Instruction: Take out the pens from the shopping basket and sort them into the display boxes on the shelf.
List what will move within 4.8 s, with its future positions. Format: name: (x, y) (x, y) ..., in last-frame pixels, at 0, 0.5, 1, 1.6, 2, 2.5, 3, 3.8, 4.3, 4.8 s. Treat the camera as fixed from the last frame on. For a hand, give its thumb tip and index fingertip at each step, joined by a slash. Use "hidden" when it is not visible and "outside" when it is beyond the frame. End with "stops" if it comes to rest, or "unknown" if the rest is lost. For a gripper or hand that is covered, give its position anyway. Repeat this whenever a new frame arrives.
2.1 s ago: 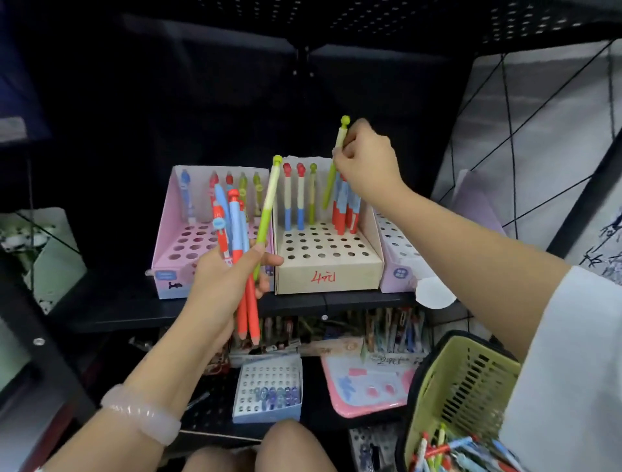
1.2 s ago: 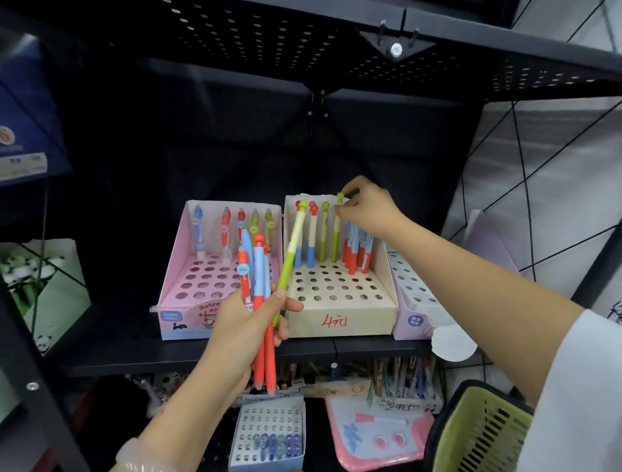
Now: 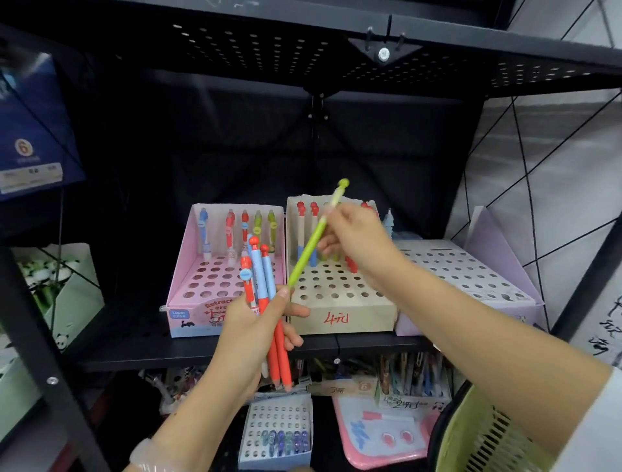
green and cream pen: (317, 236) (334, 222) (325, 235) stops
red and blue pen: (277, 321) (267, 326) (261, 322) (299, 302) (379, 229) (371, 229) (359, 246) stops
red and blue pen: (264, 309) (257, 316) (246, 314) (273, 319) (286, 315) (289, 315) (287, 317) (287, 318) (398, 225) (378, 243)
blue and cream pen with red top: (252, 298) (250, 304) (264, 304) (281, 304) (291, 307) (290, 307) (278, 303) (280, 316) (286, 317) (292, 317)
red and white pen with blue badge: (250, 297) (243, 302) (232, 302) (258, 304) (273, 306) (274, 304) (271, 305) (268, 308) (270, 309) (275, 308)
left hand: (285, 286)/(292, 290) (273, 286)/(271, 292) (268, 289)/(272, 297) (289, 291)/(302, 294) (297, 291)/(308, 295) (302, 289)/(306, 300) (292, 285)/(299, 300) (297, 288)/(298, 312) (287, 297)/(293, 304) (295, 298)/(299, 307)
right hand: (324, 206)/(319, 225) (334, 204)/(339, 212) (326, 238)/(335, 255) (298, 261)/(296, 276) (381, 207)/(387, 214) (369, 208)/(377, 211) (356, 235)/(363, 240) (284, 282)/(290, 297) (398, 208)/(404, 215) (374, 232)/(379, 237)

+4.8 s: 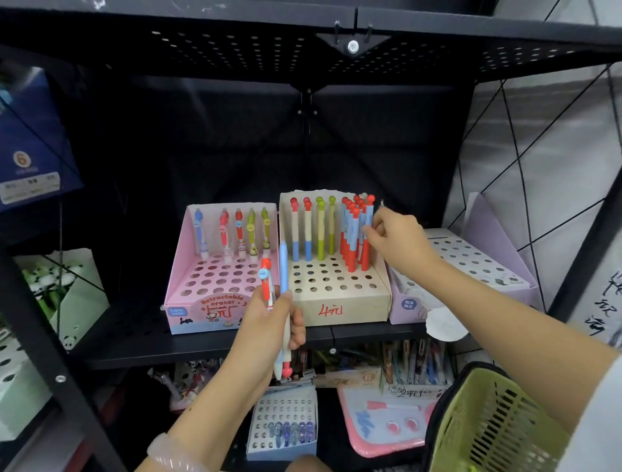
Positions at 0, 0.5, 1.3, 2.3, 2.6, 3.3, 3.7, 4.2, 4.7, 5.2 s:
blue and cream pen with red top: (285, 309) (281, 304) (279, 238) (301, 226) (296, 237) stops
red and white pen with blue badge: (268, 302) (260, 301) (234, 301) (237, 311) (238, 300) (244, 236) (237, 238) stops
left hand: (287, 291)/(291, 300) (279, 285)/(290, 286) (263, 287)/(273, 291) (239, 304)/(245, 302) (238, 291)/(245, 280) (194, 262)/(194, 231) (174, 271)/(176, 248) (184, 278)/(188, 253) (404, 372)/(417, 352) (466, 466)/(481, 464)
right hand: (364, 223)/(370, 228) (338, 228)/(343, 221) (261, 265)/(260, 281) (296, 223)/(301, 235) (291, 250)/(301, 260) (248, 187)/(250, 191) (231, 203)/(238, 201) (237, 200)/(242, 198) (421, 356)/(410, 360) outside

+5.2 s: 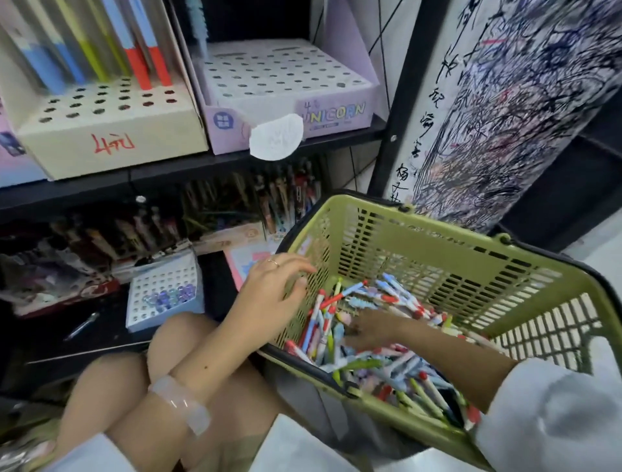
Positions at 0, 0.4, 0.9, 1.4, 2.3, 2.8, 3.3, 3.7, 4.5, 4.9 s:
red and white pen with blue badge: hidden hidden (359, 331) (374, 206) (164, 144) outside outside outside outside hidden
green and cream pen: hidden hidden hidden (354, 209) (136, 187) outside outside outside outside outside
blue unicorn pen: hidden hidden hidden (352, 250) (71, 155) outside outside outside outside outside
pink unicorn pen: hidden hidden hidden (331, 323) (120, 232) outside outside outside outside outside
left hand: (302, 274)/(317, 269) (304, 275)/(319, 271) (305, 275)/(319, 273) (372, 260)/(358, 238) (131, 173)/(158, 158) outside outside outside outside outside
right hand: (341, 341)/(360, 339) (349, 387)/(346, 354) (371, 347)/(360, 327) (332, 225)/(332, 201) (120, 125)/(76, 153) outside/(2, 119) outside outside outside outside

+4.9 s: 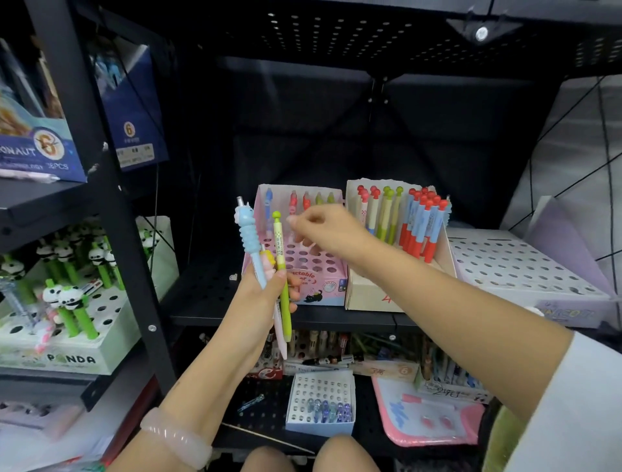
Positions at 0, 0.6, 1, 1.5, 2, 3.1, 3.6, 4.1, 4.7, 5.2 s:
green and cream pen: (282, 275) (406, 190) (403, 202) (399, 207) (397, 213) (395, 218) stops
blue unicorn pen: (254, 250) (313, 254) (321, 257) (321, 261) (317, 260) (320, 265) (325, 263) (329, 267) (335, 266) (430, 232)
pink unicorn pen: (276, 307) (324, 312) (331, 312) (332, 315) (331, 315) (332, 320) (334, 318) (339, 319) (343, 318) (517, 194)
left hand: (283, 266)/(291, 260) (334, 264)/(341, 271) (339, 267)/(349, 265) (340, 273)/(349, 272) (337, 272)/(347, 270) (341, 279)/(351, 275) (343, 277)/(355, 275) (346, 278)/(357, 274) (352, 275)/(365, 273) (419, 239)/(422, 262)
right hand: (287, 217)/(290, 231) (412, 167)/(418, 173) (407, 184)/(416, 191) (409, 188)/(410, 189) (417, 215)/(406, 223) (421, 224)/(413, 204) (414, 213)/(405, 182) (360, 276)/(353, 258) (344, 266)/(332, 276) (538, 161)/(533, 165)

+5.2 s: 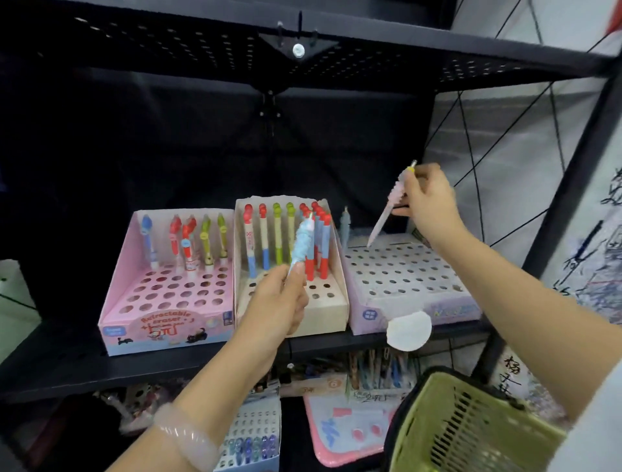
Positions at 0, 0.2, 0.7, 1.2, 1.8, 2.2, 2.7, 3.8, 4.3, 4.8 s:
blue unicorn pen: (298, 255) (314, 260) (308, 259) (300, 262) (358, 209) (364, 217) (355, 229) stops
pink unicorn pen: (391, 204) (391, 209) (382, 218) (378, 231) stops
left hand: (298, 261)/(302, 285) (315, 264)/(320, 277) (312, 263)/(319, 274) (309, 267)/(311, 275) (314, 260)/(322, 247) (307, 268)/(313, 252) (307, 276)/(317, 260) outside (430, 469)/outside (426, 466)/outside
right hand: (407, 171)/(404, 175) (398, 182)/(397, 185) (381, 194)/(385, 197) (379, 217)/(388, 210) (374, 178)/(364, 176) (368, 196)/(371, 191) (358, 215)/(356, 213) outside outside outside

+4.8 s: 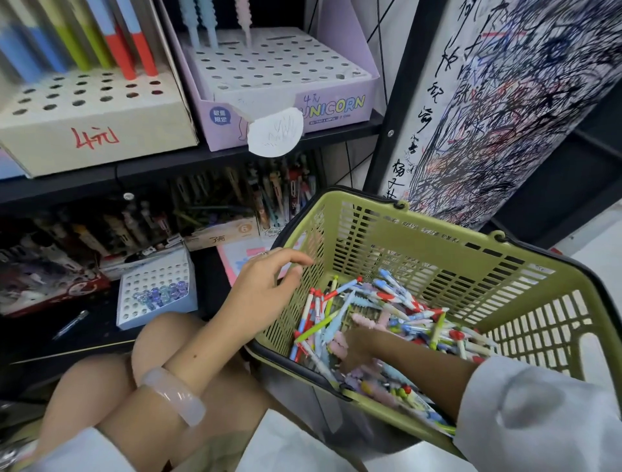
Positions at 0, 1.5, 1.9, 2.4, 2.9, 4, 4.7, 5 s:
pink unicorn pen: hidden (258, 138) (210, 82) outside outside hidden (262, 9) (262, 9)
pink unicorn pen: hidden (241, 147) (184, 84) outside outside outside outside (279, 8)
bunch of purple and blue unicorn pens: hidden (210, 204) (137, 143) (84, 44) (87, 45) (108, 50) (115, 55) (117, 54)
left hand: (299, 263)/(317, 263) (255, 190)/(258, 212) (190, 131)/(206, 134) (129, 22)/(127, 52) (128, 31)/(131, 48) (138, 21)/(151, 22) (131, 19)/(150, 17) (126, 20)/(148, 19)
right hand: (338, 365)/(349, 345) (202, 111)/(205, 101) outside/(163, 24) outside outside outside outside (278, 10)/(286, 15)

